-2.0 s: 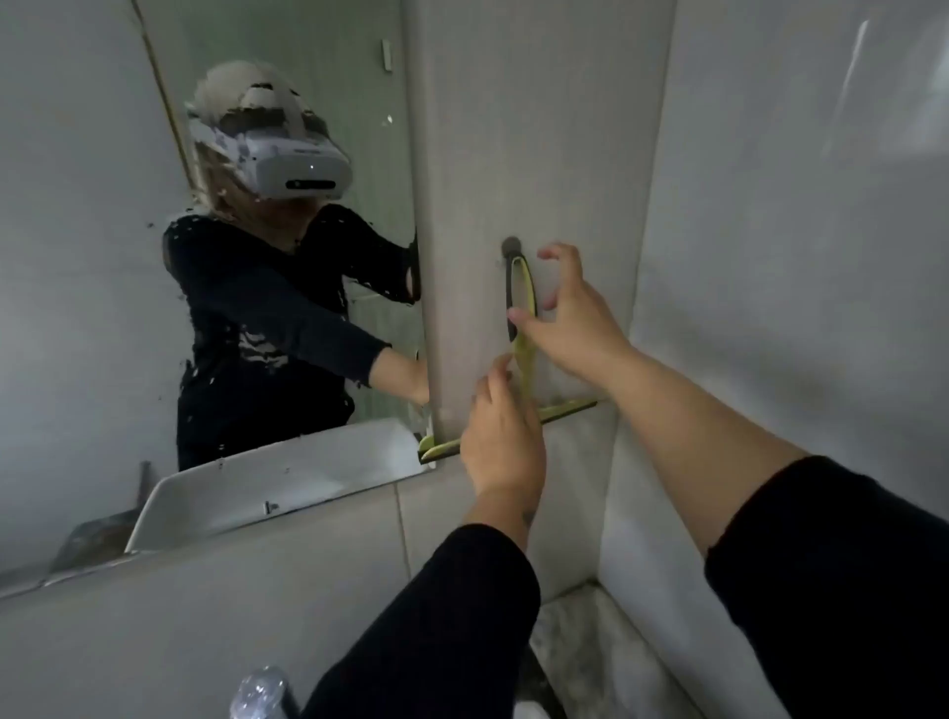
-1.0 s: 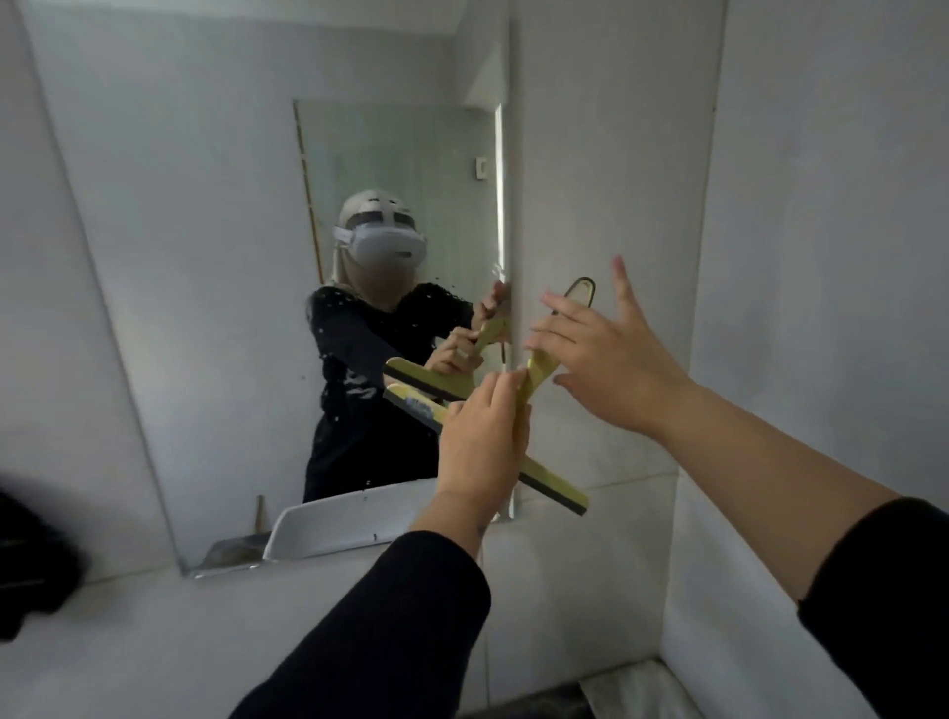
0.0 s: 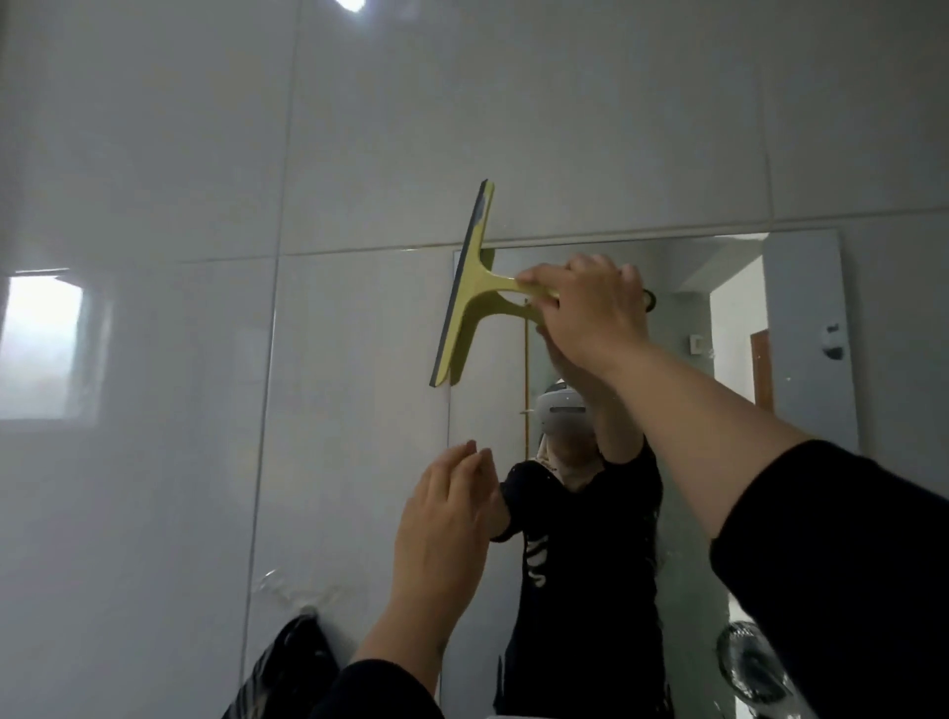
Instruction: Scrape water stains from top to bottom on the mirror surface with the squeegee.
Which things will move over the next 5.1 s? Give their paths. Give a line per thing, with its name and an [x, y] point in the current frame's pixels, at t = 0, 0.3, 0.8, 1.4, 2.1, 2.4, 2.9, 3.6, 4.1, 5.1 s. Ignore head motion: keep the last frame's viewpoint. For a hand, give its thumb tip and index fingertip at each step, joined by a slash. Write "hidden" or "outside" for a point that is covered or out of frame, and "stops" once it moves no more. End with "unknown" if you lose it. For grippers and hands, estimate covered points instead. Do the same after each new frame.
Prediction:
yellow squeegee: [497, 283] [483, 280] [564, 283] [730, 276] [768, 346] [703, 367] [608, 376] [568, 409] [707, 419] [685, 527]
left hand: [489, 506]/[479, 455] [488, 532]/[484, 456] [481, 524]/[474, 441] [486, 511]/[475, 436] [491, 525]/[479, 450] [483, 517]/[479, 447] [483, 517]/[476, 444] [489, 505]/[456, 428] [491, 508]/[484, 432] [490, 485]/[475, 440]
right hand: [534, 282]/[517, 267] [525, 274]/[504, 261] [619, 284]/[586, 264] [789, 290]/[756, 267] [764, 379]/[765, 349] [687, 396]/[694, 373] [594, 408]/[608, 378] [606, 443]/[579, 396] [751, 455]/[722, 410] [678, 578]/[686, 545]

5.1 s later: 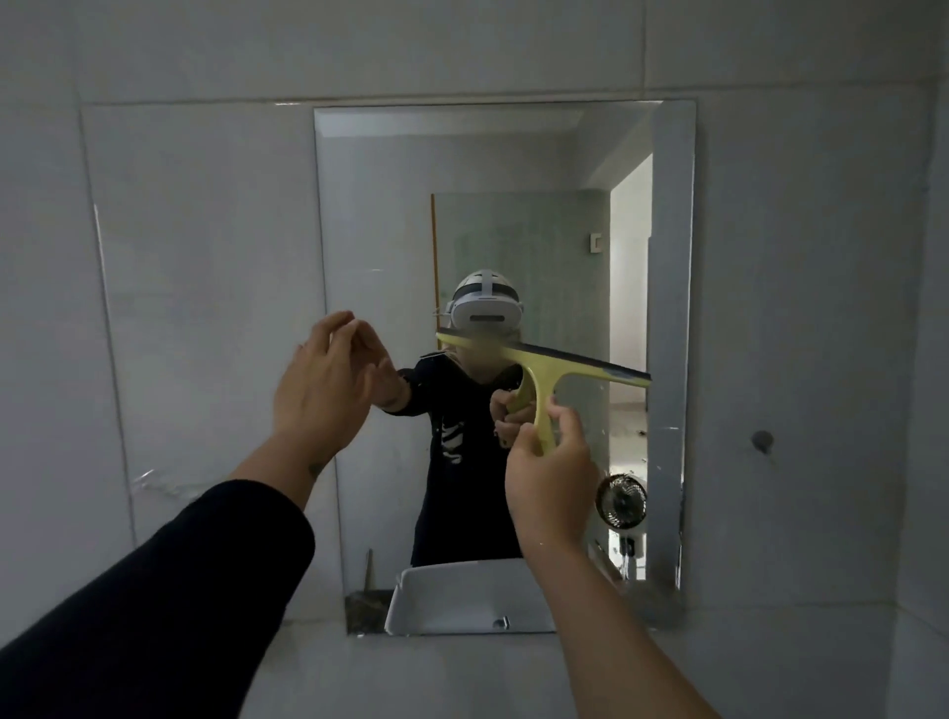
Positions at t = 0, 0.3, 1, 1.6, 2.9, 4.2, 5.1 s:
yellow squeegee: [544, 383] [465, 396] [499, 412] [609, 431] [428, 551] [622, 577] [648, 705]
left hand: [371, 364]/[355, 322] [350, 356]/[338, 318] [396, 405]/[384, 344] [393, 427]/[384, 352] [390, 465]/[369, 399] [489, 522]/[474, 450] [488, 522]/[475, 448]
right hand: [535, 424]/[544, 398] [455, 441]/[468, 411] [539, 441]/[515, 411] [628, 477]/[619, 442] [457, 605]/[440, 546] [644, 635]/[635, 595] outside/[660, 713]

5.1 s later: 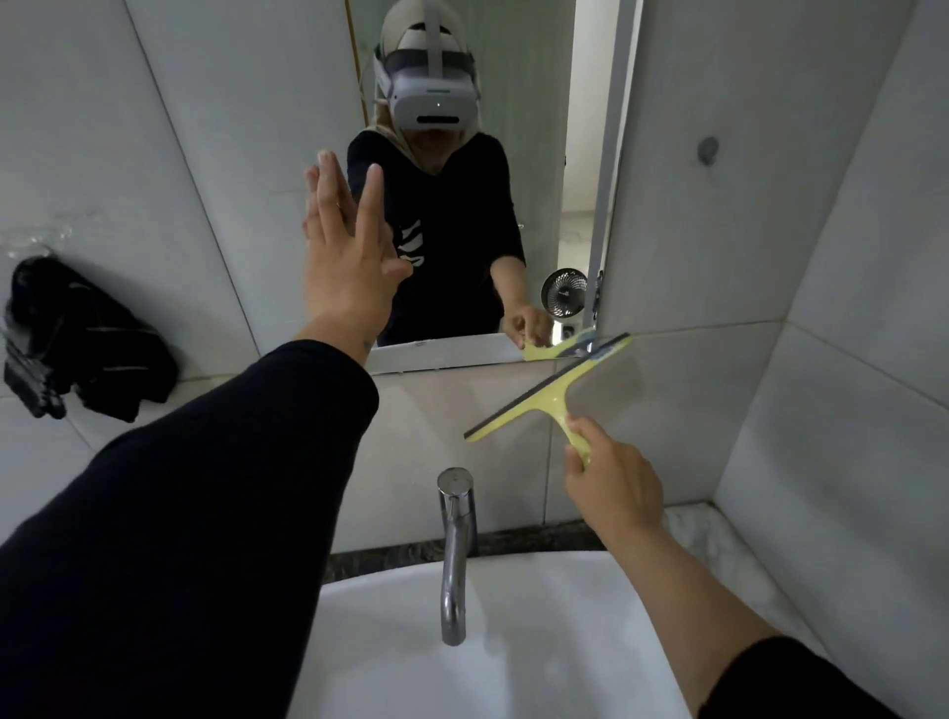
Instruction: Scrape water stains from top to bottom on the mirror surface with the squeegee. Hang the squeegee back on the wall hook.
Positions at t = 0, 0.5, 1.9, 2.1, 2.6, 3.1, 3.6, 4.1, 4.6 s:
yellow squeegee: [556, 406] [332, 375] [563, 358] [627, 337] [741, 244] [712, 276] [702, 276] stops
black striped cloth: [86, 341] [86, 341] [86, 341] [86, 341] [86, 341] [86, 341] [86, 341] [86, 341] outside
left hand: [401, 259]/[373, 166] [273, 267]/[244, 177] [525, 378]/[546, 305] [581, 377]/[622, 307] [642, 313]/[714, 235] [638, 368]/[694, 276] [641, 358]/[686, 285] [475, 351]/[491, 333] [95, 358]/[96, 329]
right hand: [570, 442]/[566, 412] [389, 397]/[358, 361] [604, 375]/[613, 355] [658, 353]/[672, 322] [789, 155]/[892, 99] [699, 207]/[721, 143] [684, 216]/[718, 155] [525, 316]/[508, 297] [178, 335]/[161, 323]

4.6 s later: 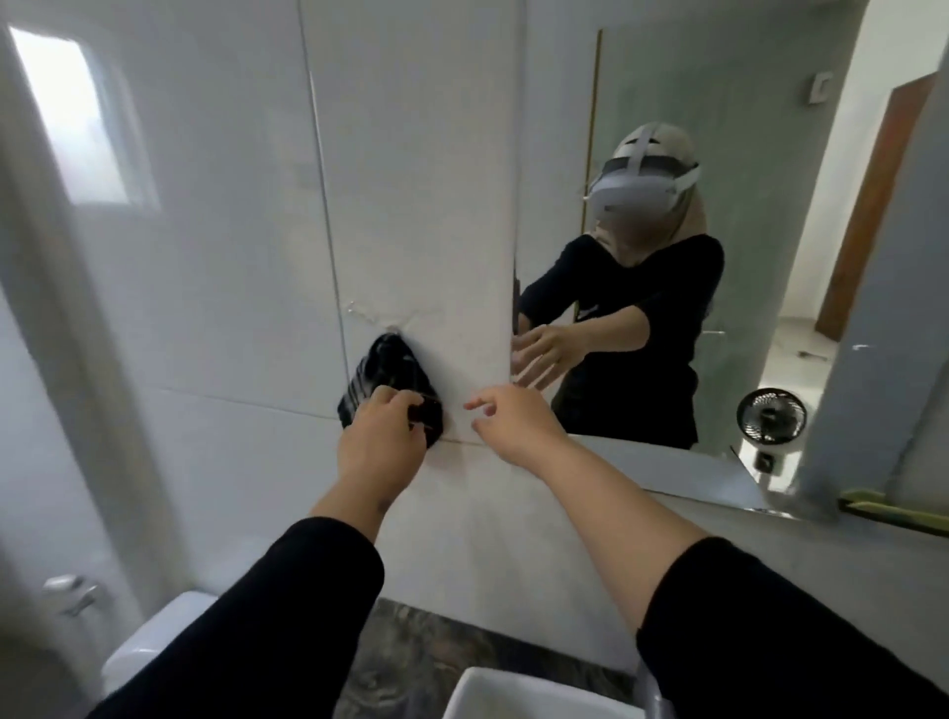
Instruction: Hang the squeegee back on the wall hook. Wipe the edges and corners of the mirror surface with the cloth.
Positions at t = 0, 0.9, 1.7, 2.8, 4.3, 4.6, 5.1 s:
black striped cloth: [390, 378] [379, 332] outside outside [604, 125] [775, 156] [930, 281]
left hand: [417, 418]/[418, 395] [380, 327]/[383, 336] [536, 148]/[531, 111] [586, 191]/[546, 126] [532, 242]/[482, 197] stops
right hand: [478, 416]/[464, 402] [430, 303]/[404, 285] outside outside [538, 166]/[532, 113] [703, 160]/[715, 100] [915, 232]/outside

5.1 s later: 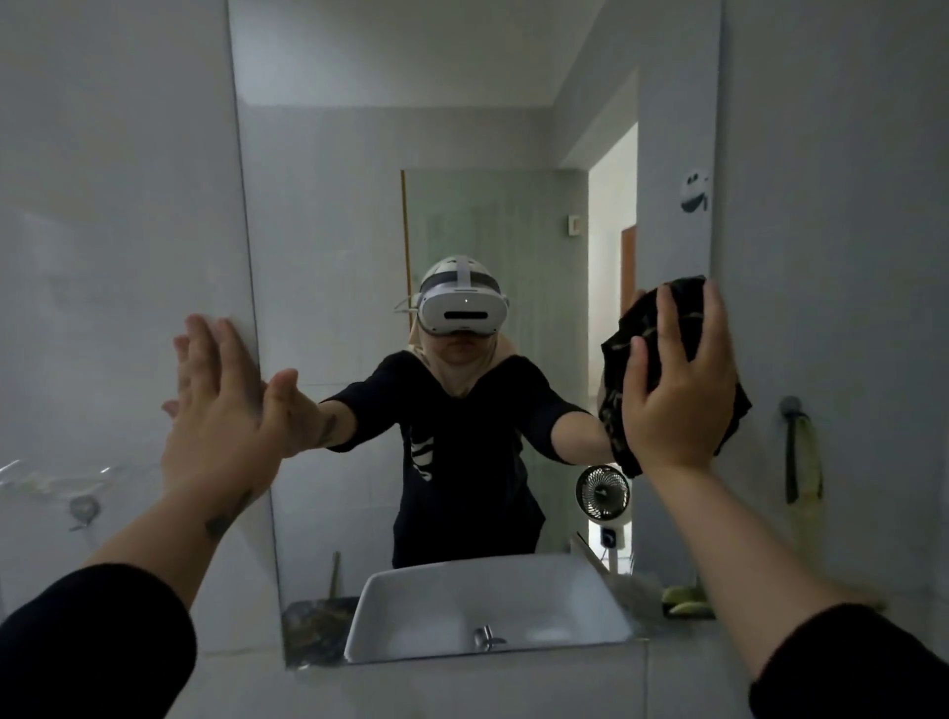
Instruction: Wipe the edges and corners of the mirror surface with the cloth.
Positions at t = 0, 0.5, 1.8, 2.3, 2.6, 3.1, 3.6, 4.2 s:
black striped cloth: [667, 378] [510, 375] [609, 492] [682, 598] [658, 619] [467, 632] [231, 661] outside
left hand: [290, 369]/[218, 318] [290, 369]/[222, 317] [282, 590]/[286, 502] unknown
right hand: [646, 330]/[667, 288] [451, 360]/[459, 308] [558, 488]/[553, 437] [646, 597]/[653, 542] [623, 634]/[619, 589] [431, 639]/[391, 621] [200, 684]/[138, 657] outside/[13, 549]

